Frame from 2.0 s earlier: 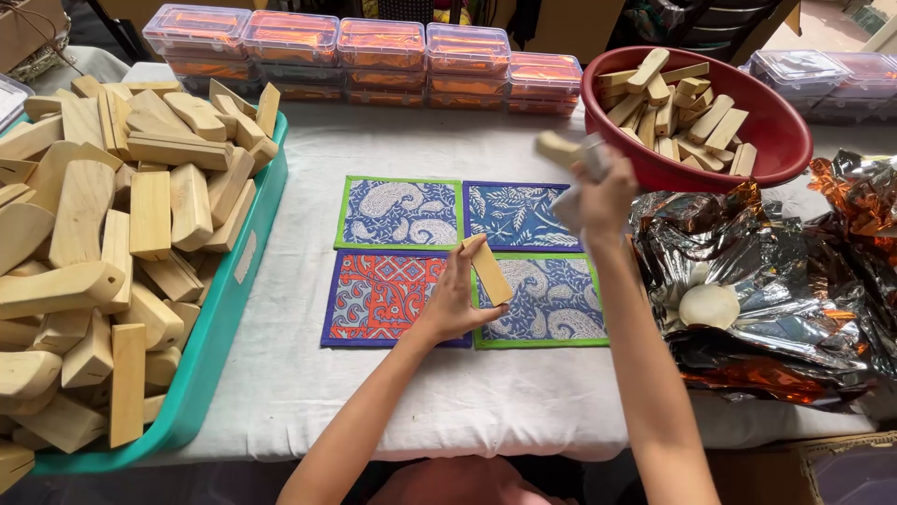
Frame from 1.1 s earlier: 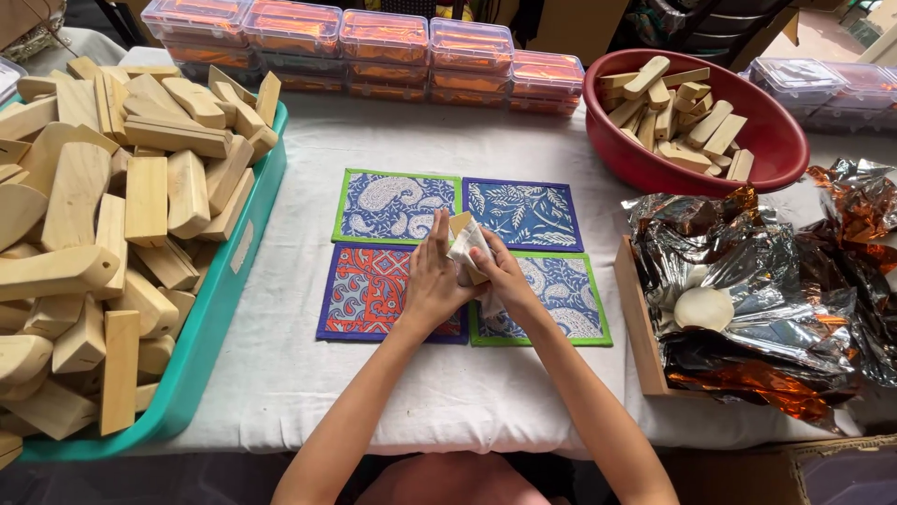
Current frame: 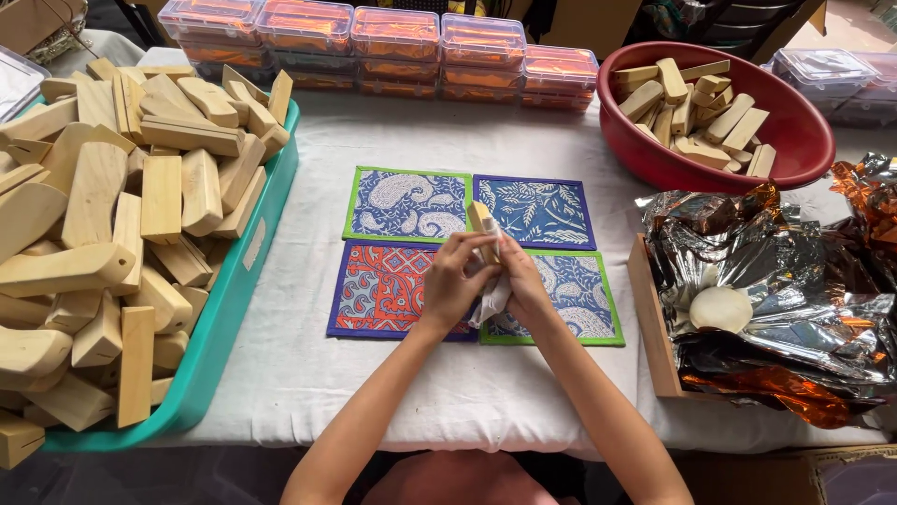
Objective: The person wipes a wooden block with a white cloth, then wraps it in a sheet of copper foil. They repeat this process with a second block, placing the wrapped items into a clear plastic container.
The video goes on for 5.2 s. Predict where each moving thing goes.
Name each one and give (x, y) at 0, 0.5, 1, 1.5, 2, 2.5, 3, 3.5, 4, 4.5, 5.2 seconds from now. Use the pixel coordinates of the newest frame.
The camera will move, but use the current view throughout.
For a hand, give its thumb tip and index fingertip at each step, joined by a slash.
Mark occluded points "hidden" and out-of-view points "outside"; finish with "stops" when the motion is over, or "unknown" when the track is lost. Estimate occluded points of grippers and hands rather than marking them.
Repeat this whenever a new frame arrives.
light wooden block: (191, 136) (191, 136) (164, 134) (320, 56) (570, 251) (488, 222) (541, 259) (494, 230) (513, 251) (509, 238) (464, 222)
white cloth: (492, 288) (500, 249) (561, 235) (564, 226) (575, 230) (507, 251) (544, 234) (520, 255) (522, 251) (529, 246) (558, 250)
left hand: (499, 271)/(492, 238) (481, 249)/(474, 229) (236, 146)/(235, 136) (342, 76)/(313, 27) (559, 290)/(562, 259) (510, 251)/(458, 189) (541, 276)/(535, 242) (515, 245)/(482, 194) (543, 274)/(512, 211) (509, 239)/(495, 209) (469, 220)/(456, 194)
right hand: (504, 241)/(490, 229) (504, 252)/(498, 231) (592, 210)/(581, 199) (599, 206)/(575, 190) (600, 214)/(583, 196) (507, 236)/(503, 219) (562, 214)/(554, 206) (530, 226)/(518, 222) (536, 224)/(517, 219) (542, 222)/(536, 213) (562, 255)/(559, 241)

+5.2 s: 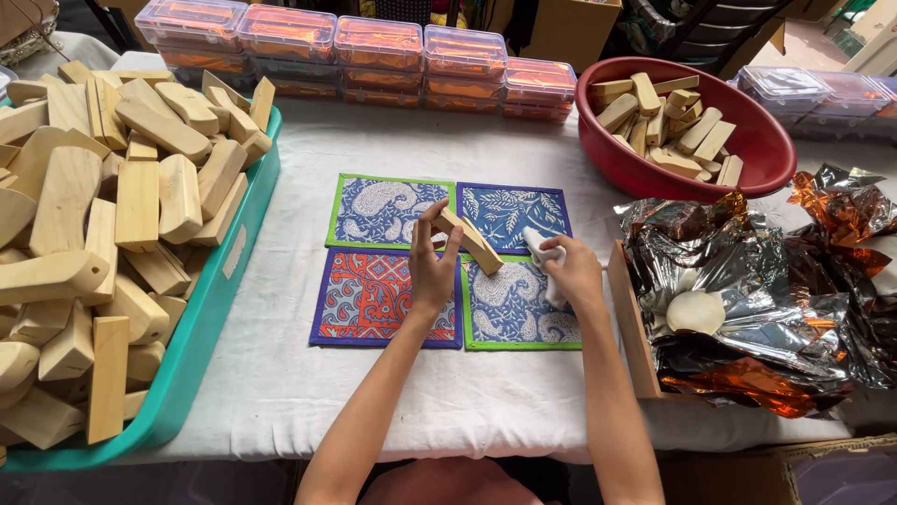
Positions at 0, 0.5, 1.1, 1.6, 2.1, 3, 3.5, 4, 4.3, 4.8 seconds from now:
light wooden block: (482, 251) (482, 251) (488, 248) (475, 236) (479, 241) (493, 254) (502, 255) (508, 244) (490, 250) (491, 249)
light wooden block: (454, 229) (454, 229) (456, 235) (461, 241) (467, 249) (478, 255) (488, 259) (497, 250) (488, 260) (489, 260)
white cloth: (545, 257) (581, 227) (598, 222) stops
left hand: (458, 226)/(445, 200) (464, 233)/(430, 203) (467, 235)/(443, 208) (454, 231)/(446, 224) (477, 243)/(461, 228) (497, 256)/(479, 235) (500, 268)/(484, 226) (501, 276)/(479, 233) (476, 271)/(473, 242) (471, 261)/(471, 240)
right hand: (548, 262)/(544, 248) (545, 240)/(572, 223) (492, 262)/(498, 243) (482, 263)/(485, 233) (484, 263)/(491, 233) (545, 242)/(584, 221) (504, 252)/(500, 240) (515, 245)/(512, 229) (508, 274)/(507, 243) (510, 262)/(510, 240)

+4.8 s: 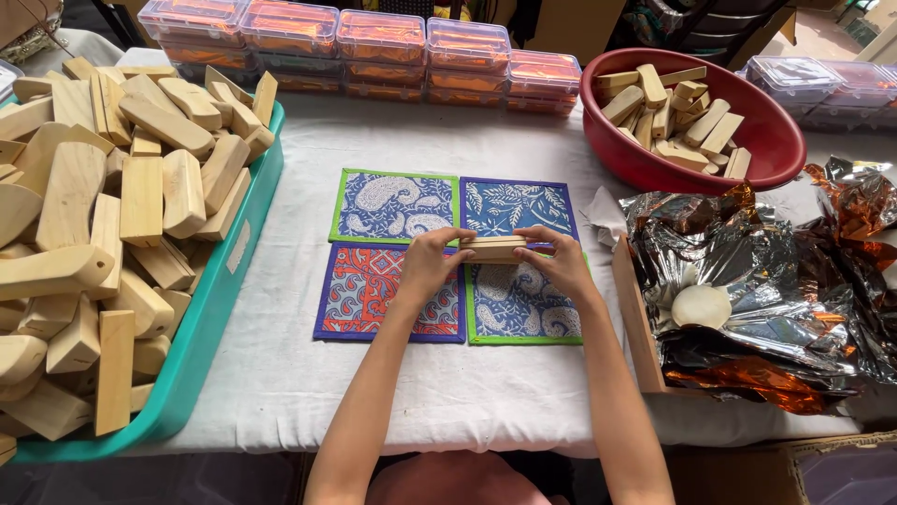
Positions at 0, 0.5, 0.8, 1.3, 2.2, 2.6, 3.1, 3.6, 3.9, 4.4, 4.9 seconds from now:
round white stone: (701, 306) (701, 306) (701, 306) (701, 306) (701, 306) (701, 306) (701, 306) (701, 306) (701, 306) (725, 307) (720, 307)
left hand: (474, 256)/(474, 234) (470, 268)/(474, 235) (471, 264)/(471, 230) (471, 267)/(473, 236) (469, 267)/(471, 236) (471, 269)/(474, 239) (472, 266)/(476, 236) (477, 247)/(466, 222) (501, 239)/(493, 227) (725, 316)/(719, 297) (720, 337)/(702, 294)
right hand: (513, 256)/(513, 234) (512, 269)/(510, 238) (515, 270)/(513, 239) (516, 268)/(514, 238) (544, 297)/(578, 260) (495, 277)/(495, 235) (511, 264)/(513, 233) (678, 228)/(693, 213) (745, 273)/(766, 262) (746, 293)/(763, 278) (742, 290)/(760, 279)

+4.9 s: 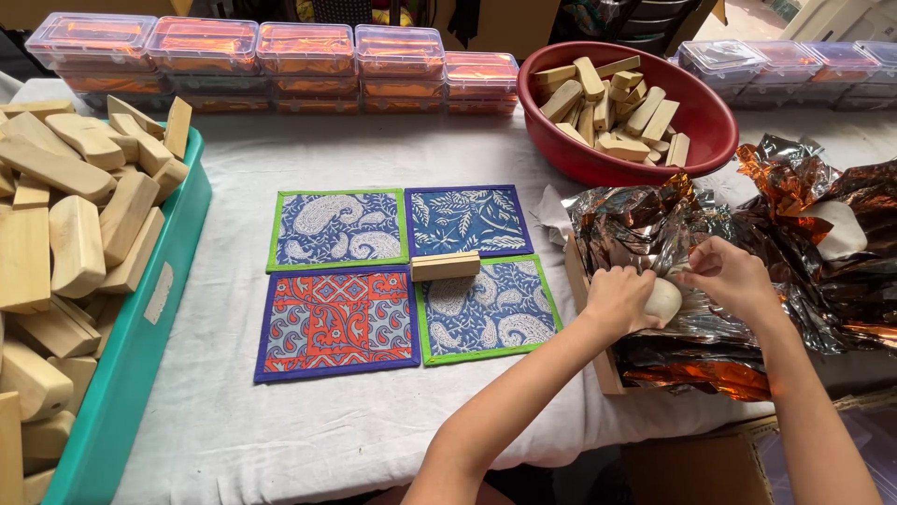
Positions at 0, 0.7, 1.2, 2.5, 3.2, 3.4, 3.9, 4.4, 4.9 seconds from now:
light wooden block: (444, 261) (444, 261) (444, 261) (444, 261) (444, 261) (444, 261) (444, 261) (444, 261) (489, 207)
light wooden block: (446, 271) (446, 271) (446, 271) (446, 271) (446, 271) (446, 271) (446, 271) (446, 271) (479, 215)
copper and silver foil sheet: (687, 267) (762, 214) (537, 147) (484, 241) (412, 215) (429, 225) (429, 189) (384, 218) (413, 226)
left hand: (661, 330)/(641, 288) (664, 326)/(640, 283) (462, 230)/(427, 193) (433, 258)/(388, 205) (414, 252)/(406, 260) (421, 260)/(409, 260) (445, 268)/(413, 227) (400, 250)/(407, 222) (443, 289)/(462, 265)
right hand: (679, 280)/(695, 267) (828, 198)/(857, 204) (582, 168)/(615, 147) (509, 242)/(501, 225) (494, 234)/(474, 196) (456, 245)/(474, 201) (465, 241)/(488, 207) (441, 276)/(449, 228) (478, 230)/(495, 212)

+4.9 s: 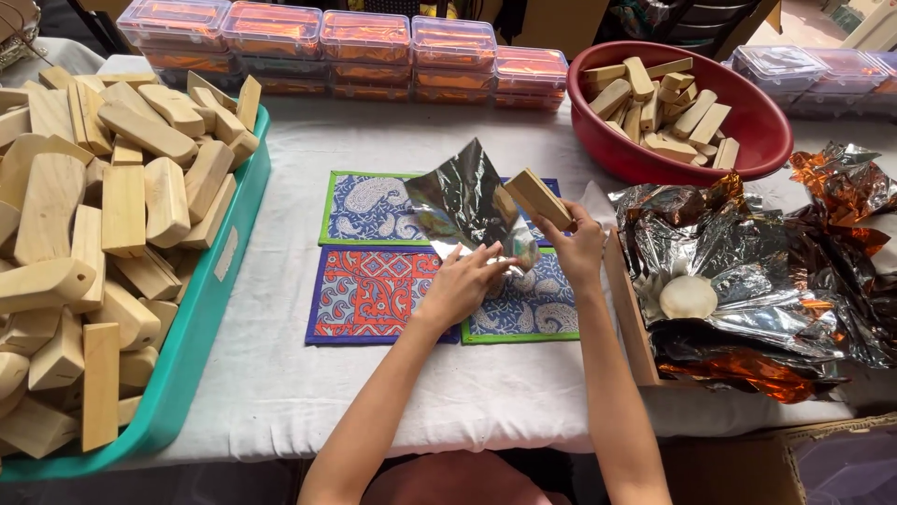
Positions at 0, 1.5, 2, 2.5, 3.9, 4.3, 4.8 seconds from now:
light wooden block: (544, 196) (479, 248) (497, 264) stops
light wooden block: (534, 203) (482, 259) (499, 274) stops
copper and silver foil sheet: (469, 210) (468, 248) (496, 278) (486, 259) (485, 233) stops
left hand: (495, 273)/(514, 251) (480, 270)/(463, 244) (496, 288)/(479, 262) (467, 259)/(473, 240) (489, 290)/(484, 254) stops
right hand: (533, 218)/(549, 201) (510, 245)/(512, 256) (508, 291)/(499, 253) (508, 289)/(501, 252) (524, 245)/(530, 222) (548, 237)/(553, 216) (546, 239)/(548, 214)

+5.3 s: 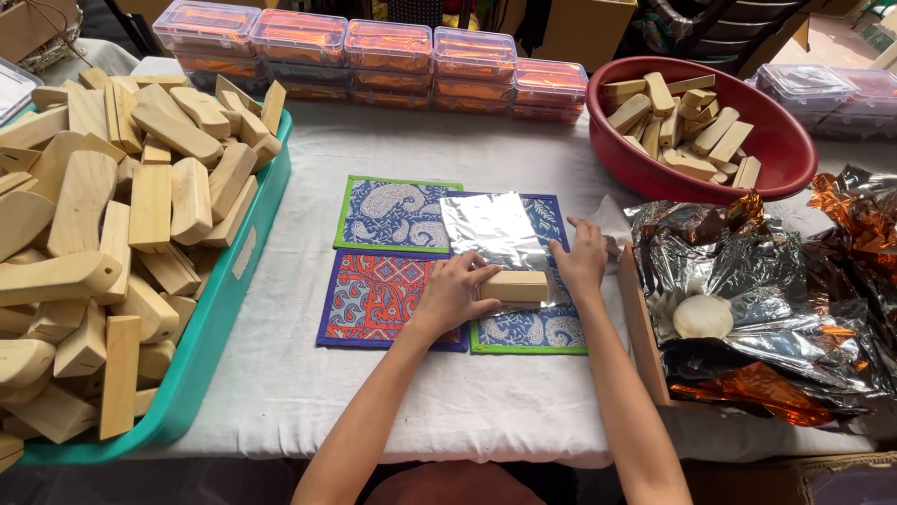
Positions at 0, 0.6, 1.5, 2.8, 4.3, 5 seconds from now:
light wooden block: (513, 279) (513, 279) (513, 282) (495, 260) (492, 260) hidden
light wooden block: (513, 290) (512, 290) (513, 293) (495, 269) (490, 268) hidden
copper and silver foil sheet: (499, 245) (499, 245) (499, 245) (499, 245) (480, 223) (474, 228)
left hand: (498, 307)/(498, 269) (496, 305)/(497, 269) (495, 308)/(498, 270) (465, 304)/(459, 244) (475, 282)/(472, 254) (473, 263)/(463, 230)
right hand: (551, 242)/(571, 217) (540, 232)/(563, 210) (557, 217)/(567, 211) (499, 288)/(496, 251) (492, 285)/(488, 252) (497, 270)/(497, 261)

